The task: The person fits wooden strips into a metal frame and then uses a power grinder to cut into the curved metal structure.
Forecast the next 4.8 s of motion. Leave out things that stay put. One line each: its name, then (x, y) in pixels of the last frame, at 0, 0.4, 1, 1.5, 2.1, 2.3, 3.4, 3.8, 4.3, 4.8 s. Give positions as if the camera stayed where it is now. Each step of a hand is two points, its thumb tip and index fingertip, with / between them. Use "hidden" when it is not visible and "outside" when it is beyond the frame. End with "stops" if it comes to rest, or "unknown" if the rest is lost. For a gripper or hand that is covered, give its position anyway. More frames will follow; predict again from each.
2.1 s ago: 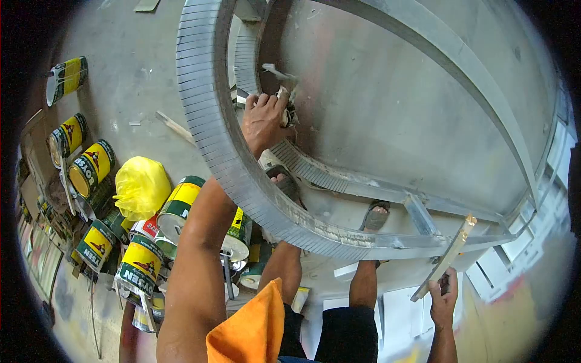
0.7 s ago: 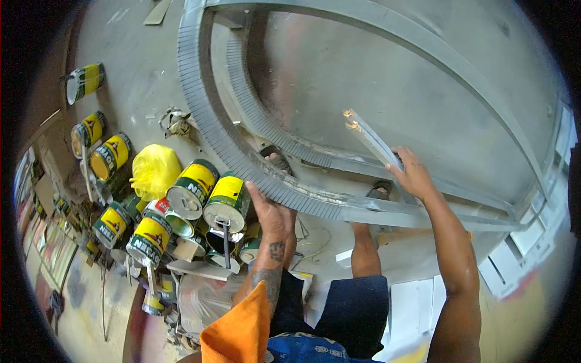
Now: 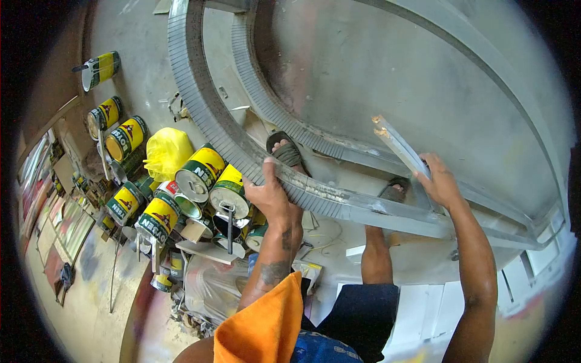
grey-painted wooden strip: (404, 151) (397, 148) (379, 135) (367, 138) (367, 147) (364, 148) (332, 119) (324, 126) (320, 127) (316, 130)
large curved metal frame: (259, 168) (260, 168) (263, 174) (262, 181) (262, 181) (260, 182) (249, 166) (241, 163) (239, 161) (236, 161)
left hand: (273, 160)/(261, 153) (242, 173)/(275, 153) (261, 185)/(258, 181) (245, 183)/(248, 185) (254, 189)/(271, 174) (246, 189)/(269, 174) (246, 170)/(270, 148) (244, 174)/(263, 153) stops
right hand: (418, 171)/(422, 156) (413, 170)/(416, 153) (395, 154)/(398, 138) (384, 160)/(389, 143) (378, 162)/(382, 146) (374, 164)/(378, 147) (348, 128)/(349, 116) (339, 129)/(337, 116) (336, 129)/(331, 119) (331, 132)/(328, 124)

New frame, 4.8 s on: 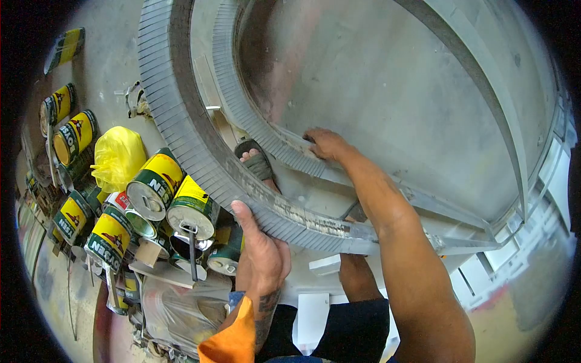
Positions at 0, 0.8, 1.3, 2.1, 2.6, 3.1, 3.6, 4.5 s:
large curved metal frame: (222, 183) (221, 182) (218, 182) (222, 181) (240, 191) (237, 190) (240, 183) (241, 188)
left hand: (231, 203)/(257, 173) (232, 202)/(258, 177) (231, 205)/(258, 182) (232, 199)/(258, 173) (234, 195)/(262, 165) (242, 198)/(272, 171) (245, 205)/(268, 181) (249, 205)/(277, 181)
right hand: (312, 145)/(308, 135) (310, 142)/(304, 136) (313, 143)/(305, 138) (315, 138)/(314, 129) (338, 169)/(334, 150) (324, 238)/(331, 226) (314, 188)/(325, 182) (304, 181)/(316, 173)

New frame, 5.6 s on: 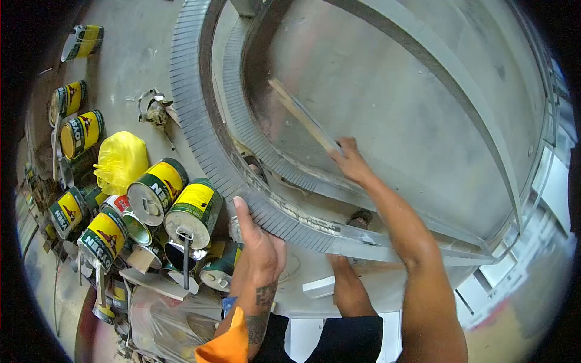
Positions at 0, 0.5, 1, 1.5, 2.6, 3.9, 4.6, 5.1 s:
grey-painted wooden strip: (307, 118) (274, 125) (269, 129) (264, 129) hidden hidden hidden hidden
large curved metal frame: (236, 186) (230, 184) (227, 181) (225, 180) (226, 179) (195, 100) stops
left hand: (235, 195)/(258, 171) (233, 196)/(253, 172) (233, 196)/(258, 179) (232, 196)/(257, 178) (232, 194)/(257, 175) outside/(309, 354) (428, 342)/(430, 327) (418, 299)/(415, 291)
right hand: (332, 150)/(337, 139) (288, 143)/(291, 131) (279, 144)/(281, 131) (274, 136)/(274, 127) (273, 124)/(269, 114) outside outside outside

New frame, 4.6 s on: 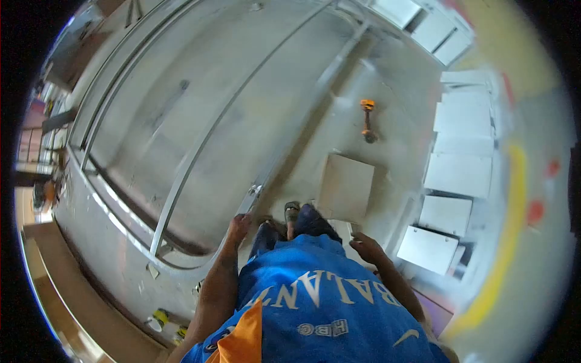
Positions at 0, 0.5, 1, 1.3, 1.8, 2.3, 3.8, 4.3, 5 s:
orange cordless angle grinder: (368, 120) (368, 120) (368, 120) (368, 120) (367, 122) (364, 92) (255, 174) (247, 166) (246, 159)
left hand: (252, 218)/(250, 212) (242, 217)/(242, 217) (304, 126)/(294, 125) (313, 113)/(300, 104) (308, 113)/(299, 108) (332, 101)/(321, 97) (254, 170)/(261, 168) (245, 161)/(251, 168) (242, 155)/(251, 163)
right hand: (348, 240)/(350, 230) (361, 238)/(363, 236) (374, 131)/(373, 132) (367, 128)/(369, 129) (362, 125)/(366, 126) (355, 98)/(355, 97) (238, 170)/(240, 174) (231, 154)/(237, 165) (232, 144)/(234, 159)

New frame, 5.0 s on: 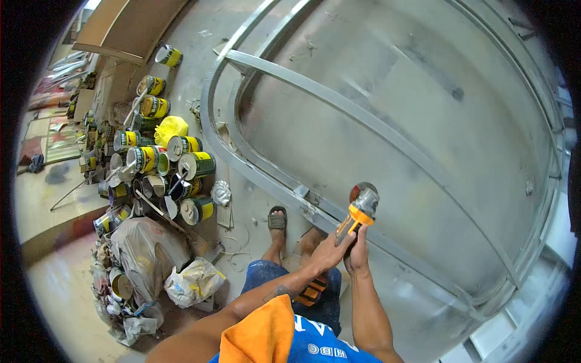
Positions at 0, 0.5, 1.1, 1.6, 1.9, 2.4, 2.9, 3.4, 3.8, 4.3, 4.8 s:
orange cordless angle grinder: (341, 240) (345, 238) (303, 212) (219, 154) (195, 128) (198, 85) (224, 75) (236, 69) (231, 69) (219, 72) (214, 68)
left hand: (350, 233)/(340, 232) (350, 243)/(344, 236) (303, 213)/(306, 209) (216, 144)/(229, 158) (180, 110)/(198, 121) (179, 79)/(202, 72) (223, 69)/(226, 69) (219, 67)/(224, 67) (218, 67)/(223, 66) (214, 68)/(218, 67) (209, 64)/(212, 64)
right hand: (368, 224)/(346, 218) (354, 236)/(352, 226) (314, 209)/(314, 201) (215, 136)/(225, 136) (188, 122)/(212, 123) (190, 100)/(200, 96) (212, 79)/(217, 80) (233, 69)/(240, 69) (223, 71)/(231, 71) (202, 80)/(209, 80) (197, 75)/(205, 74)

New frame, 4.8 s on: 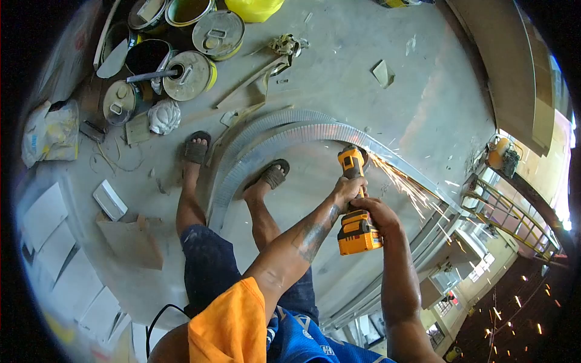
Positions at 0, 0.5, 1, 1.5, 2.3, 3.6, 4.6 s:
orange cordless angle grinder: (356, 198) (357, 203) (361, 202) (363, 202) (360, 219) (404, 158) (261, 166)
left hand: (367, 178)/(365, 182) (366, 184)/(365, 189) (369, 182)/(368, 187) (370, 181)/(368, 186) (372, 202)/(368, 203) (404, 141)/(416, 158) (223, 164)/(255, 153)
right hand: (355, 198)/(351, 204) (355, 206)/(351, 210) (360, 202)/(356, 207) (363, 202)/(359, 208) (361, 231)/(355, 229) (389, 139)/(386, 138) (248, 144)/(275, 135)

